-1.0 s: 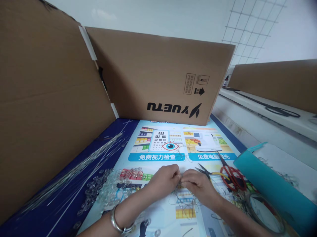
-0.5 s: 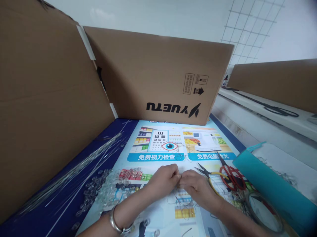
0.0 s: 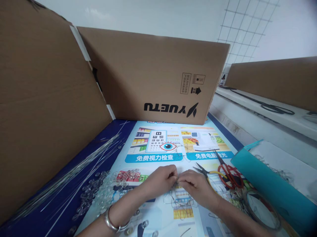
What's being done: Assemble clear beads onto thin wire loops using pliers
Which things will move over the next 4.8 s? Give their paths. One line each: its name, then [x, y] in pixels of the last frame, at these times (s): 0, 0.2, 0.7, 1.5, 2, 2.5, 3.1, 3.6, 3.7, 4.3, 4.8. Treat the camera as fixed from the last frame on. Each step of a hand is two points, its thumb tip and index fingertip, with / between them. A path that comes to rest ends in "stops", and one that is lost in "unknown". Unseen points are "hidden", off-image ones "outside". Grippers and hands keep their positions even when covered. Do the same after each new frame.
yellow-handled pliers: [209, 174] [209, 174] [209, 174] [209, 174] [206, 173] [207, 174] [201, 178] [194, 180] [193, 181] [191, 192] [191, 181]
right hand: [182, 182]/[179, 187] [182, 181]/[178, 184] [184, 180]/[181, 182] [209, 179]/[208, 171] [211, 185]/[209, 176] [209, 179]/[209, 177] [199, 179]/[204, 181] [193, 184]/[193, 185] [191, 186]/[188, 185] [191, 197]/[187, 194] [193, 185]/[193, 185]

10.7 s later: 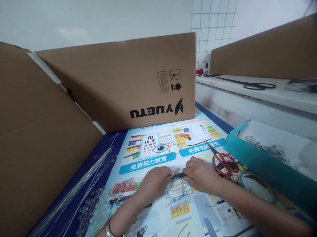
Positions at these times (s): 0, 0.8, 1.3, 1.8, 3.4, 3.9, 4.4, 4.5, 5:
yellow-handled pliers: [183, 174] [188, 169] [187, 169] [181, 167] stops
thin wire loop assembly: [176, 192] [176, 192] [176, 192] [174, 194] [173, 194] [173, 195] [174, 196] [174, 197] [172, 204]
right hand: [185, 177]/[187, 177] [190, 171]/[193, 171] [192, 176]/[189, 166] [188, 193]/[186, 196] [191, 182]/[189, 184] [192, 181]/[193, 186] [192, 178]/[192, 178] [192, 177]/[192, 178] [190, 203]/[188, 201]

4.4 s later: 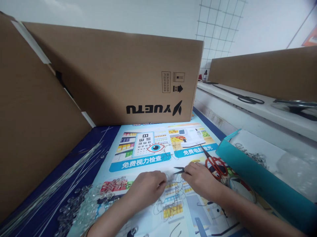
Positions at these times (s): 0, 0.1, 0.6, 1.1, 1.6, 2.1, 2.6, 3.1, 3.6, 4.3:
thin wire loop assembly: [168, 196] [168, 197] [166, 204] [165, 201] [165, 202] [164, 202] [164, 204] [166, 204] [168, 199] [168, 199]
left hand: [164, 182]/[163, 188] [163, 183]/[163, 190] [162, 185]/[159, 193] [159, 184]/[157, 192] [159, 185]/[156, 193] [158, 185]/[156, 193] [160, 187]/[159, 195] [159, 189]/[158, 197] [163, 184]/[160, 192] [163, 185]/[161, 192]
right hand: [186, 179]/[186, 180] [186, 178]/[186, 179] [185, 203]/[182, 202] [188, 191]/[183, 190] [187, 194]/[183, 197] [184, 180]/[182, 182] [181, 181]/[180, 182] [181, 177]/[181, 180] [196, 195]/[196, 201] [186, 204]/[182, 203]

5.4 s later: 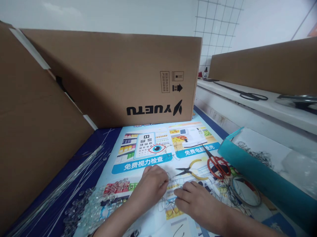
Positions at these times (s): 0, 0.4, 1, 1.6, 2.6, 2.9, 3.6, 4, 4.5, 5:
left hand: [166, 181]/[168, 185] [167, 179]/[170, 183] [169, 178]/[170, 183] [171, 180]/[173, 183] [172, 180]/[174, 183] [173, 182]/[172, 186] [171, 183]/[174, 186] [170, 181]/[173, 184] stops
right hand: [181, 208]/[179, 205] [181, 207]/[180, 205] [182, 208]/[180, 206] [181, 203]/[182, 203] [180, 203]/[180, 204] [181, 202]/[181, 204] [189, 196]/[184, 202] [190, 197]/[184, 201] [191, 182]/[184, 181] [195, 174]/[193, 169]

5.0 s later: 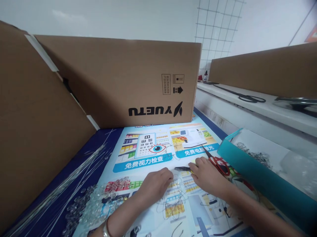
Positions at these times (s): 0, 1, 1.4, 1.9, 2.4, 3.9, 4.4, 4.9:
yellow-handled pliers: [189, 169] [189, 183] [189, 184] [189, 184] [189, 184] [190, 182] [189, 184] [186, 189]
thin wire loop assembly: [171, 198] [172, 198] [172, 198] [172, 199] [171, 199] [171, 200] [166, 205] [164, 211]
left hand: [170, 178]/[171, 181] [171, 179]/[172, 182] [172, 179]/[171, 183] [171, 179]/[171, 183] [170, 180]/[171, 185] [174, 181]/[173, 187] [173, 182]/[174, 189] [172, 188]/[174, 194]
right hand: [194, 173]/[192, 168] [191, 189]/[194, 186] [190, 189]/[192, 186] [191, 189]/[192, 187] [190, 190]/[192, 187] [193, 187]/[194, 184] [192, 189]/[193, 186] [191, 194]/[192, 191]

